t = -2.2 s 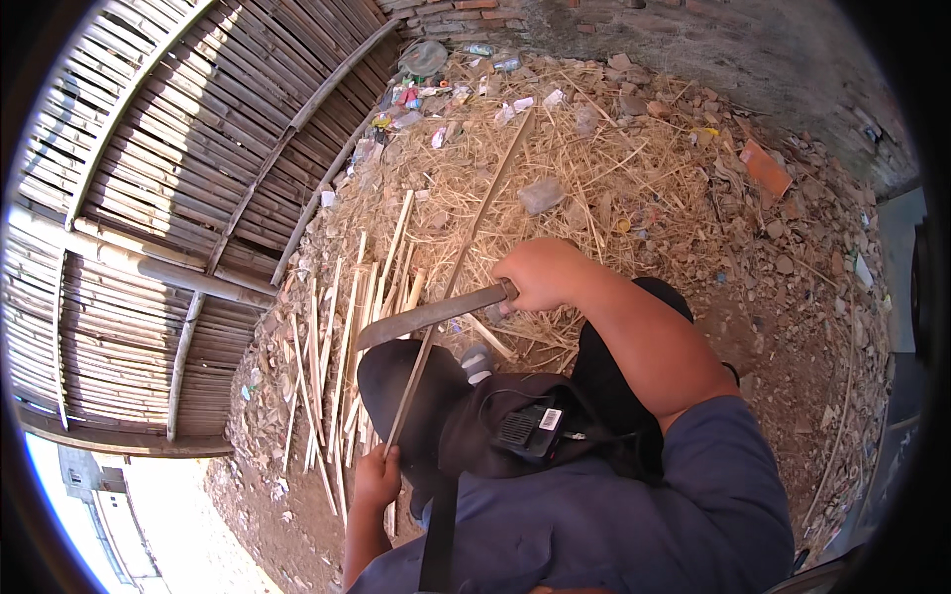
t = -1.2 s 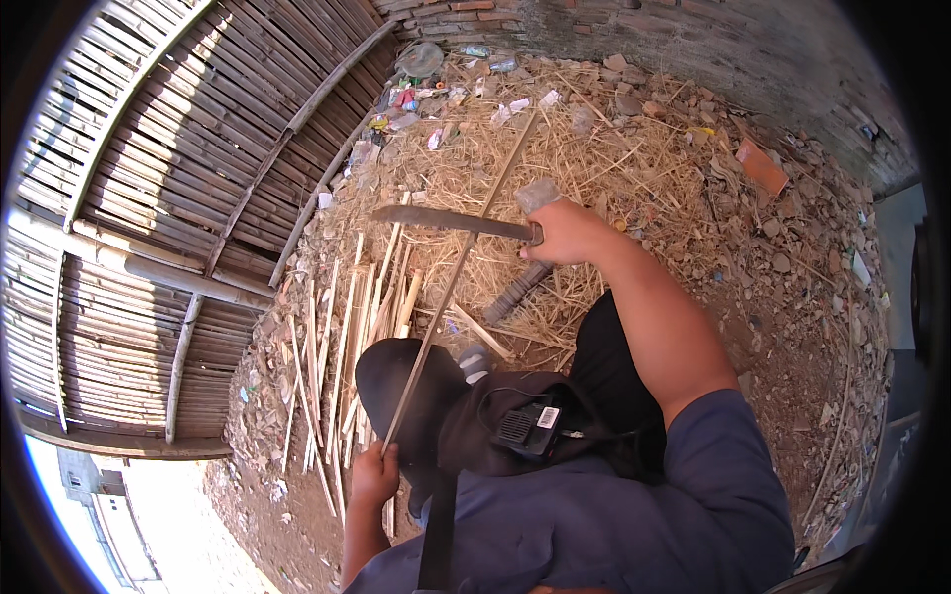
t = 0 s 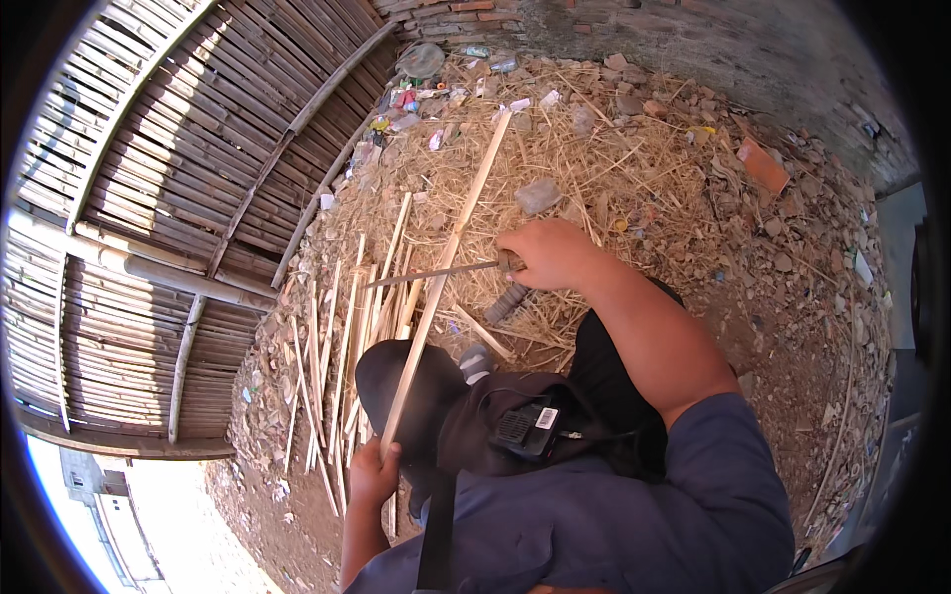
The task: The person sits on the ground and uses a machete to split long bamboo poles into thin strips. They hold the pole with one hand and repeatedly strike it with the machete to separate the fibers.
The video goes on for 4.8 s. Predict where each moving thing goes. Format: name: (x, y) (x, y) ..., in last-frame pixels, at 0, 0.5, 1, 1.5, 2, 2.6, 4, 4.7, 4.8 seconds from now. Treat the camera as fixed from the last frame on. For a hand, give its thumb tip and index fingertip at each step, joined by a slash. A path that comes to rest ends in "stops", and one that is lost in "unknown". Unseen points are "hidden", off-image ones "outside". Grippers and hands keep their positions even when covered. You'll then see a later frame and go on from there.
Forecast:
machete: (452, 270) (450, 278) (450, 267) (449, 272) (450, 281) (444, 310) (457, 246) (438, 327) (444, 268)
right hand: (515, 278)/(517, 254) (525, 275)/(518, 262) (521, 268)/(520, 253) (522, 271)/(517, 261) (521, 275)/(517, 264) (517, 282)/(511, 272) (534, 260)/(525, 251) (510, 285)/(499, 279) (516, 257)/(511, 246)

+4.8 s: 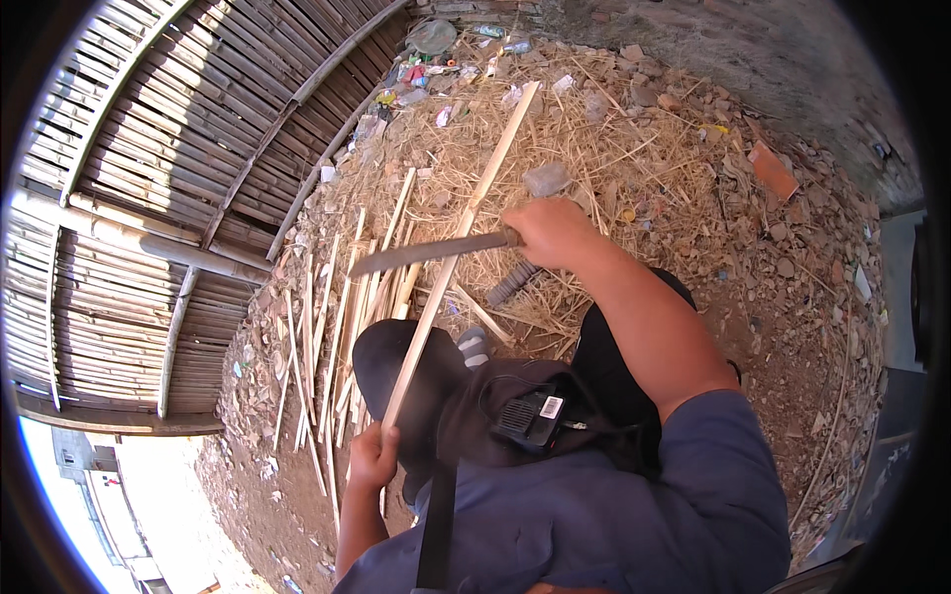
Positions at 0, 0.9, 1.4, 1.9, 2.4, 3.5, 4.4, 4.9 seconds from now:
machete: (450, 247) (458, 260) (448, 279) (446, 292) (438, 308) (452, 271) (446, 305) (450, 272)
long bamboo strip: (453, 254) (464, 255) (469, 254) (471, 258) (472, 257) (468, 252) stops
right hand: (525, 239)/(521, 228) (535, 257)/(529, 247) (522, 265)/(522, 253) (520, 275)/(521, 263) (511, 286)/(512, 272) (527, 272)/(528, 260) (522, 287)/(515, 278) (520, 272)/(521, 256)

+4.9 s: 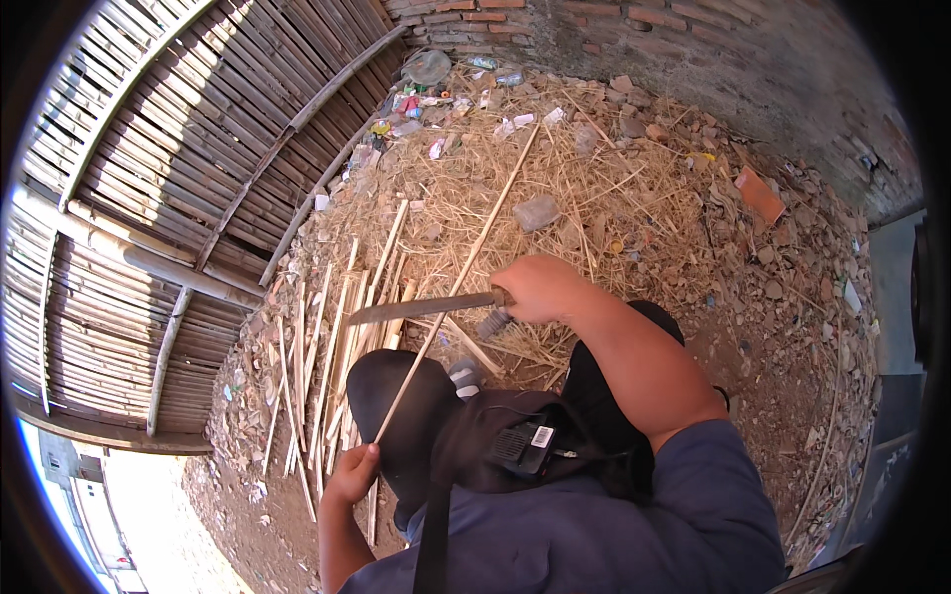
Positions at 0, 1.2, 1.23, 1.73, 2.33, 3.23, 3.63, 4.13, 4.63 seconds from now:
machete: (443, 304) (475, 236) (476, 229) (481, 218) (469, 227) (464, 235) (436, 340) (436, 334) (442, 318)
right hand: (511, 306)/(513, 290) (531, 275)/(534, 259) (534, 270)/(537, 255) (535, 263)/(539, 250) (529, 269)/(531, 254) (527, 275)/(532, 261) (509, 320)/(502, 310) (505, 323)/(504, 307) (510, 316)/(509, 298)

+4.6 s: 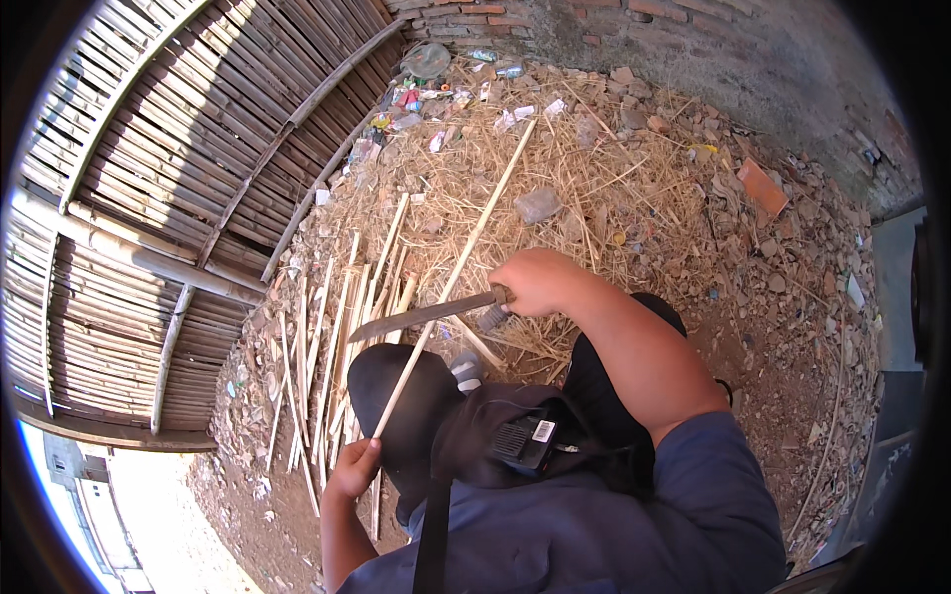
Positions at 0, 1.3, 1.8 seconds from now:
machete: (443, 310) (457, 243) (447, 274)
right hand: (512, 308)/(510, 290) (521, 273)/(523, 258) (515, 288)/(517, 274)

